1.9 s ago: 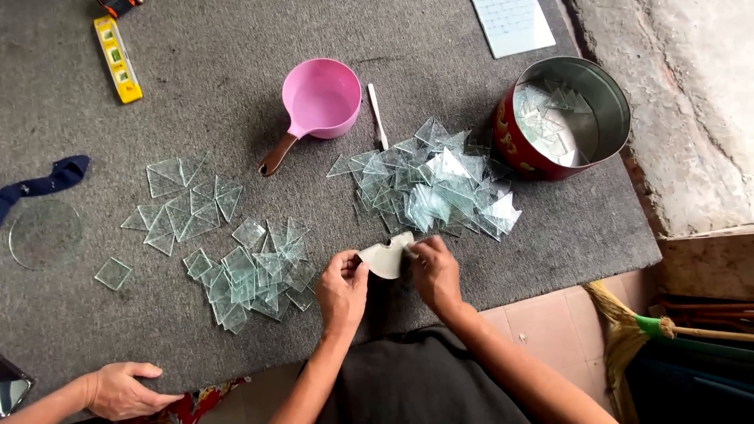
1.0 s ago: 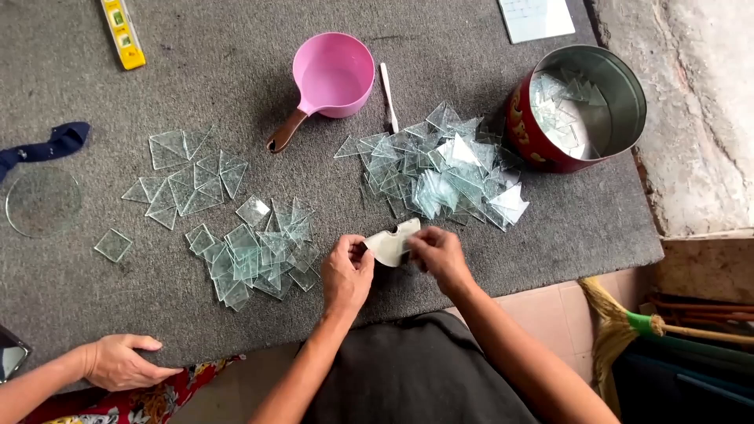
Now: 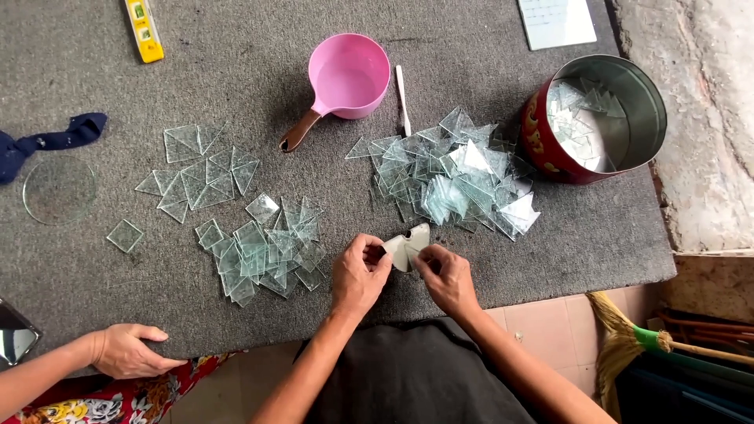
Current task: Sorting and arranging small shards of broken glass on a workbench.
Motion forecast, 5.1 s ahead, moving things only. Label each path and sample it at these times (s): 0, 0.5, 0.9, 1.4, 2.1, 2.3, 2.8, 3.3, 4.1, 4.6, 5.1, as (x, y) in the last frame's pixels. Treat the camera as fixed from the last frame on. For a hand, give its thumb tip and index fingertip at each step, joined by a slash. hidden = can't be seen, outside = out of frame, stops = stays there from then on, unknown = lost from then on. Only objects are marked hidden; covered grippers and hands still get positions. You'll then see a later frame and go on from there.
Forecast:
small clear glass shard: (412, 251) (403, 256) (430, 238) (422, 246) (425, 248) (415, 253) (417, 249) (404, 249) (416, 251) (418, 248) (442, 233)
left hand: (388, 257)/(381, 248) (374, 257)/(368, 248) (372, 259)/(366, 252) (381, 259)/(374, 252) (379, 252)/(375, 246) (379, 255)/(375, 247) (376, 257)/(376, 251) (380, 255)/(375, 250) (371, 256)/(371, 249) (379, 256)/(375, 249) (379, 256)/(374, 248)
right hand: (414, 257)/(418, 267) (405, 259)/(404, 269) (436, 234)/(433, 239) (428, 241)/(424, 253) (434, 245)/(433, 236) (420, 252)/(419, 254) (419, 256)/(424, 256) (405, 255)/(411, 255) (411, 251)/(423, 257) (415, 249)/(425, 257) (442, 232)/(443, 242)

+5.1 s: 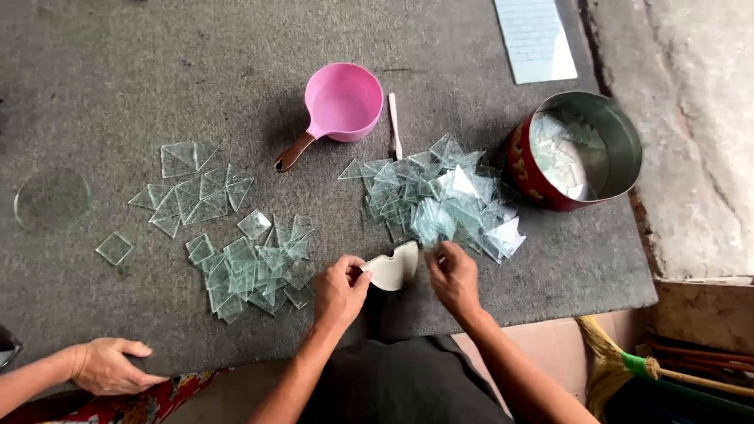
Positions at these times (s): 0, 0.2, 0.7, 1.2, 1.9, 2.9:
small clear glass shard: (429, 253) (419, 268) (417, 266) (424, 257) (406, 261) (394, 274)
right hand: (429, 252)/(430, 261) (416, 269)/(418, 269) (422, 265)/(417, 272) (418, 257)/(420, 260) (408, 259)/(406, 269) (394, 280)/(398, 281)

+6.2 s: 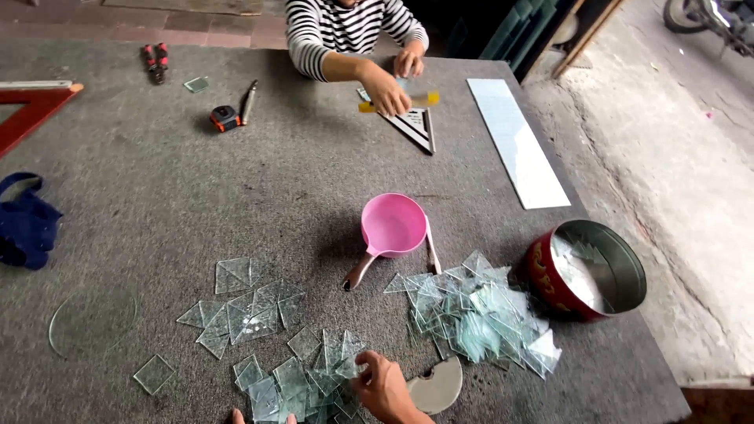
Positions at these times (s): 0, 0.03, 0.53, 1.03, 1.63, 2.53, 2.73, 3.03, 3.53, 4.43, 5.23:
small clear glass triangle: hidden hidden hidden hidden (481, 343) (399, 218) (393, 219) (388, 228) (387, 226) (392, 207) (475, 351)
right hand: (356, 375)/(355, 363) (360, 375)/(358, 359) (490, 351)/(496, 333) (484, 350)/(494, 330) (489, 356)/(477, 354) (397, 220)/(392, 214) (392, 228)/(384, 216) (383, 222)/(383, 220) (385, 228)/(392, 223) (390, 200)/(391, 208) (468, 339)/(473, 342)

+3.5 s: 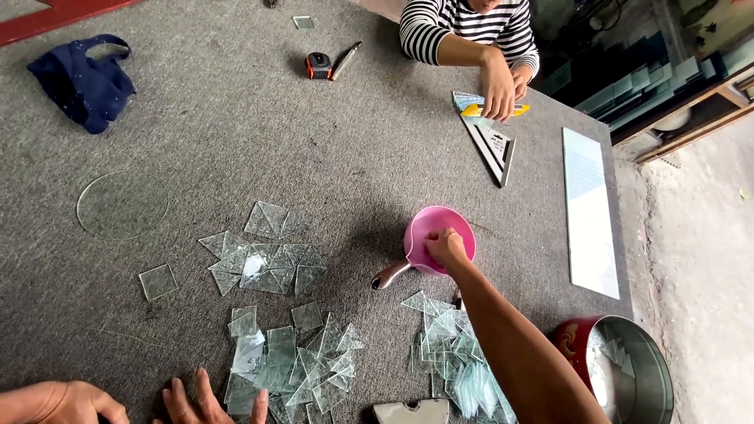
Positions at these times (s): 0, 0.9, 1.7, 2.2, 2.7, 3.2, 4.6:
small clear glass triangle: (431, 240) (447, 225) (477, 409) outside (460, 418) outside outside
left hand: (265, 390)/(199, 372) (265, 392)/(203, 372) (270, 395)/(213, 375) (391, 420)/outside outside outside outside
right hand: (429, 241)/(437, 240) (449, 218)/(445, 226) (474, 394)/(478, 399) outside (461, 421)/(460, 419) outside outside

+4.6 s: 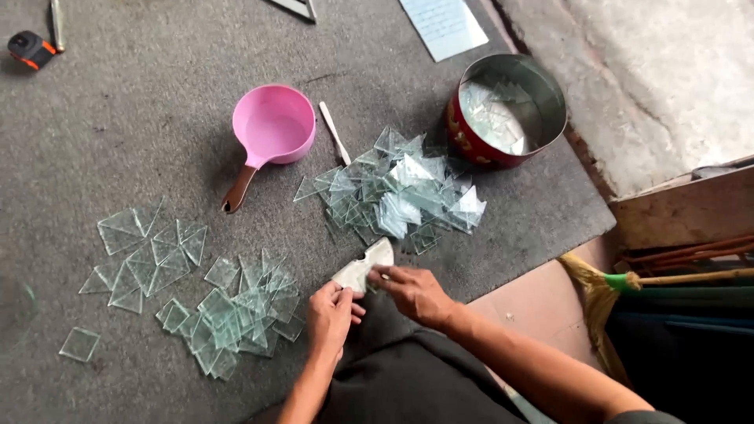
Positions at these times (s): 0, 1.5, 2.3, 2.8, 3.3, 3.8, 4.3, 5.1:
small clear glass triangle: (375, 277) (393, 250) (370, 273) (382, 260) (394, 267) (381, 260) (372, 271) (387, 259)
right hand: (394, 286)/(369, 277) (397, 252)/(392, 245) (388, 279)/(367, 274) (393, 266)/(377, 256) (390, 266)/(389, 266) (394, 269)/(378, 260) (380, 278)/(371, 272) (401, 267)/(382, 259)

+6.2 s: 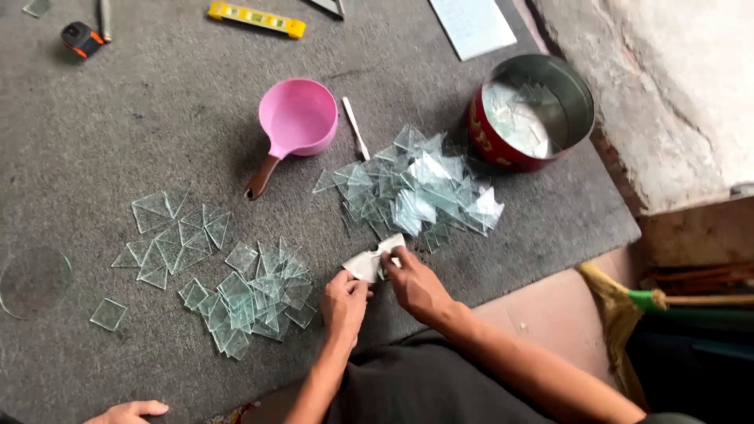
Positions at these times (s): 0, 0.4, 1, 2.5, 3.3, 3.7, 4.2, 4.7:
small clear glass triangle: (388, 260) (408, 255) (384, 266) (378, 265) (389, 260) (386, 260) (388, 266) (409, 254)
right hand: (395, 273)/(385, 263) (405, 262)/(408, 259) (403, 278)/(380, 270) (392, 269)/(377, 266) (398, 266)/(383, 257) (408, 265)/(387, 257) (404, 275)/(393, 262) (402, 258)/(404, 258)

